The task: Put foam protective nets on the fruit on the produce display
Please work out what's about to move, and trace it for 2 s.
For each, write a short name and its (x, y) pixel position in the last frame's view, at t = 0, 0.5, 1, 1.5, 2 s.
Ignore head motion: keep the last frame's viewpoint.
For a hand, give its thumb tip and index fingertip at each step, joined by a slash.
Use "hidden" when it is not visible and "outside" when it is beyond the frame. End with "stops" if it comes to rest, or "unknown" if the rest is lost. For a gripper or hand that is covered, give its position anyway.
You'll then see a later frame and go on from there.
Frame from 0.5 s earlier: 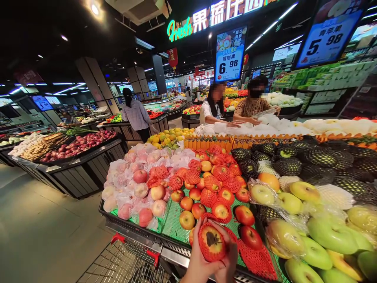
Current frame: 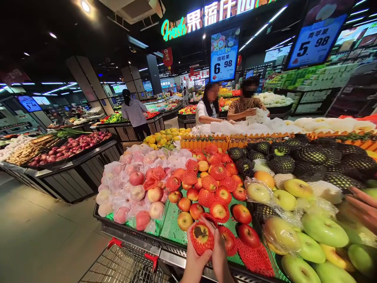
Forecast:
red apple with dark blemish in red foam net: (201, 237) (185, 234) (188, 236) (175, 241) (167, 222)
left hand: (208, 248)/(197, 223) (173, 233)/(183, 223) (169, 242)/(164, 211) (171, 227)/(175, 228) (172, 228)/(174, 217)

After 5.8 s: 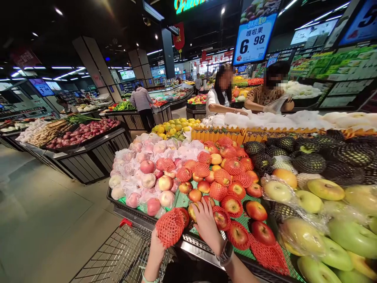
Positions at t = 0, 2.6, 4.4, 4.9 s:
yellow-green apple: (194, 211) (248, 225) (220, 228) (222, 228)
red foam net: (170, 228) (213, 232) (218, 226) (222, 228)
left hand: (171, 224)/(169, 216) (207, 246)/(212, 239) (216, 233)/(216, 221) (216, 229)/(210, 214)
right hand: (195, 220)/(191, 203) (269, 230)/(236, 214) (224, 238)/(222, 218) (239, 229)/(232, 214)

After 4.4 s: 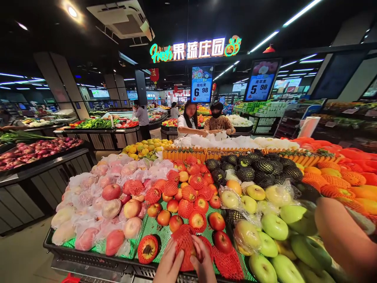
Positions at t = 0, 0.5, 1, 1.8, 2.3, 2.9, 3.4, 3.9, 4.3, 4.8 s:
yellow-green apple: (186, 248) (187, 247) (175, 256) (185, 256) (186, 254) (180, 266) (181, 256) (178, 257) (174, 256) (176, 264)
red foam net: (184, 247) (187, 248) (175, 259) (185, 260) (187, 258) (180, 270) (182, 260) (178, 260) (175, 260) (174, 259)
left hand: (181, 253)/(183, 241) (181, 251)/(177, 235) (171, 254)/(173, 234) (173, 264)/(172, 262) (184, 272)/(179, 247) (184, 268)/(182, 246) (152, 246)/(160, 232) (168, 252)/(174, 243) (164, 255)/(164, 234) (164, 245)/(175, 244)
right hand: (189, 258)/(189, 238) (199, 243)/(195, 230) unknown

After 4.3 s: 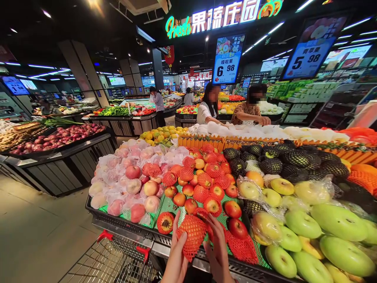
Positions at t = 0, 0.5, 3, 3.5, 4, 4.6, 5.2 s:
yellow-green apple: (191, 232) (192, 238) (196, 243) (192, 238) (189, 233) (194, 228) (186, 236)
red foam net: (191, 235) (191, 234) (197, 249) (193, 241) (189, 235) (195, 229) (186, 237)
left hand: (182, 229)/(181, 212) (181, 221)/(191, 222) (197, 234)/(200, 229) unknown
right hand: (206, 239)/(207, 222) (204, 231)/(202, 233) unknown

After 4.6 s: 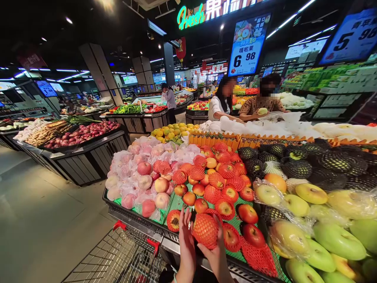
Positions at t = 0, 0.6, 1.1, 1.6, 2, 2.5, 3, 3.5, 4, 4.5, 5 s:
yellow-green apple: (204, 229) (196, 235) (192, 236) (192, 224) (189, 213) stops
red foam net: (205, 230) (196, 237) (191, 237) (192, 224) (189, 213) stops
red foam net: (164, 167) (164, 167) (164, 167) (164, 167) (164, 167) (164, 167) (164, 167) (179, 192) (205, 253) (206, 257) (210, 258)
left hand: (179, 224)/(183, 208) (187, 223)/(194, 223) (183, 227)/(187, 222) (176, 218)/(180, 214) (176, 226)/(179, 211) (172, 220)/(173, 207) (165, 188)/(169, 185) (170, 195)/(174, 190) (206, 240)/(207, 237) (206, 248)/(209, 253) (216, 266)/(216, 246)
right hand: (200, 237)/(216, 218) (205, 239)/(206, 216) (191, 238)/(190, 218) (191, 226)/(193, 212) (189, 216)/(189, 203) (188, 221)/(183, 206) (187, 226)/(186, 213) (229, 244)/(224, 235) (215, 252)/(210, 247) (217, 257)/(209, 257) (217, 263)/(211, 247)

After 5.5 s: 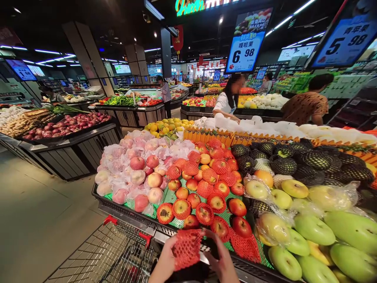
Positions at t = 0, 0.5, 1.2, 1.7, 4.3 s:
red foam net: (187, 248) (167, 234) (176, 225) hidden (195, 219)
red apple: (191, 222) (190, 226) (205, 227) (222, 222) (197, 222)
left hand: (191, 256)/(189, 241) (161, 228)/(166, 220) (173, 222)/(173, 216) unknown
right hand: (204, 247)/(201, 232) (193, 231)/(189, 223) (206, 237)/(210, 222) (229, 229)/(226, 209) (196, 230)/(203, 214)

